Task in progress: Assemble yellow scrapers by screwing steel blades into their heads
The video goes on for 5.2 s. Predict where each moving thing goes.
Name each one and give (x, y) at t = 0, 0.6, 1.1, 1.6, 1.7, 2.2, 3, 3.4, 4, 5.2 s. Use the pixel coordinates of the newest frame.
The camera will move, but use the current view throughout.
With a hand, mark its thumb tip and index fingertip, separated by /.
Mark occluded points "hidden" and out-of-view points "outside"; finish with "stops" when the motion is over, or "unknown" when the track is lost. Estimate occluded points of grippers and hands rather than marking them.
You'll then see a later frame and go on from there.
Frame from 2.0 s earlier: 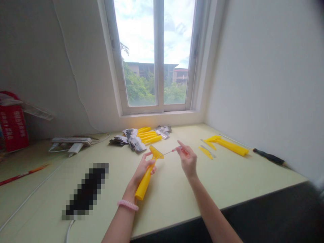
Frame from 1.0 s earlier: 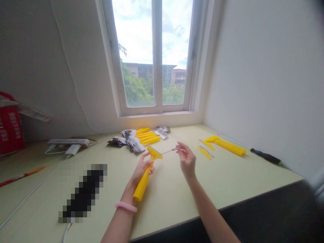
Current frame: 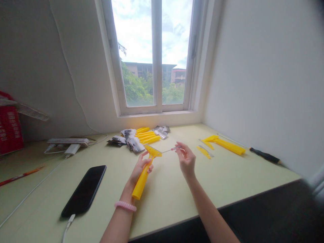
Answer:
yellow scraper: (144, 175) (144, 175) (144, 175) (144, 176) (144, 176) (145, 177) (145, 177) (144, 176) (145, 176) (161, 169)
small clear-handled screwdriver: (173, 149) (173, 149) (173, 149) (174, 149) (173, 149) (173, 149) (174, 149) (172, 151) (174, 150) (176, 175)
right hand: (179, 149)/(177, 143) (178, 149)/(177, 143) (178, 149)/(177, 143) (180, 147)/(180, 141) (179, 147)/(178, 142) (177, 148)/(177, 142) (178, 148)/(178, 141) (177, 148)/(177, 143) (178, 147)/(178, 143) (168, 157)/(167, 159)

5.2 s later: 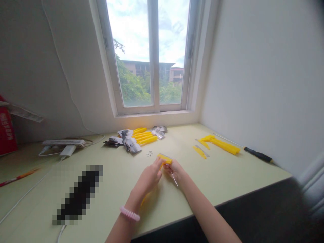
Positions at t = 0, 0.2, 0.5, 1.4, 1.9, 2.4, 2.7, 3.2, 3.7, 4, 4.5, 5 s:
yellow scraper: (157, 169) (158, 169) (157, 169) (161, 169) (160, 170) (152, 180) (151, 180) (149, 181) (145, 178) stops
small clear-handled screwdriver: (172, 175) (173, 175) (170, 171) (172, 175) (172, 174) (171, 174) (170, 173) (170, 174) (172, 170) (176, 161) (171, 153) (170, 153)
right hand: (164, 157)/(163, 160) (164, 157)/(162, 159) (163, 157)/(163, 160) (164, 157)/(166, 159) (164, 156)/(165, 159) (162, 157)/(162, 160) (162, 158)/(162, 161) (161, 159)/(163, 162) (165, 156)/(165, 156) (177, 147)/(175, 148) (174, 148)/(176, 147) (171, 150)/(171, 150)

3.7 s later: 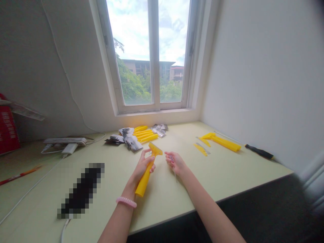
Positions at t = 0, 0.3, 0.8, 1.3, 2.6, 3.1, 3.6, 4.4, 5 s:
small clear-handled screwdriver: (174, 167) (177, 159) (173, 150) (171, 150) stops
right hand: (166, 153)/(167, 154) (178, 144)/(176, 146) (176, 145)/(178, 144) (173, 148)/(172, 148) (174, 145)/(173, 143) stops

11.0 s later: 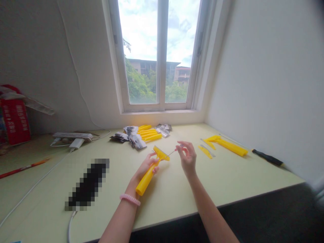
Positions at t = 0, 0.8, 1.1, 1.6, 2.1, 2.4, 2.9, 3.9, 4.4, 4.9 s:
small clear-handled screwdriver: (177, 150) (177, 151) (175, 150) (175, 150) (176, 151) (176, 151) (176, 156) (176, 158) stops
right hand: (180, 147)/(179, 142) (182, 145)/(181, 142) (180, 146)/(178, 145) (180, 146)/(178, 143) (178, 147)/(179, 148) (179, 146)/(178, 148) (180, 155)/(180, 158) (176, 158)/(178, 159) stops

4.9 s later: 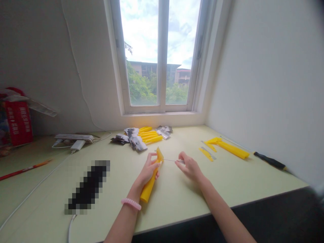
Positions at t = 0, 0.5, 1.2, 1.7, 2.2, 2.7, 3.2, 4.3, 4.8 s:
yellow scraper: (151, 180) (151, 179) (151, 179) (151, 180) (151, 179) (151, 180) (152, 180) (145, 169) (144, 170)
small clear-handled screwdriver: (178, 161) (177, 161) (177, 162) (177, 162) (178, 163) (177, 162) (177, 162) (157, 152) (163, 149)
left hand: (161, 163)/(158, 156) (161, 164)/(158, 157) (160, 163)/(158, 156) (160, 164)/(159, 156) (161, 164)/(159, 156) (160, 164)/(159, 156) (161, 164)/(159, 156) (146, 153)/(139, 150) (147, 155)/(142, 151)
right hand: (177, 161)/(179, 162) (177, 162)/(179, 162) (177, 162)/(179, 164) (177, 163)/(180, 164) (177, 163)/(179, 164) (177, 162)/(181, 166) (176, 163)/(181, 167) (156, 153)/(156, 152) (159, 150)/(159, 152)

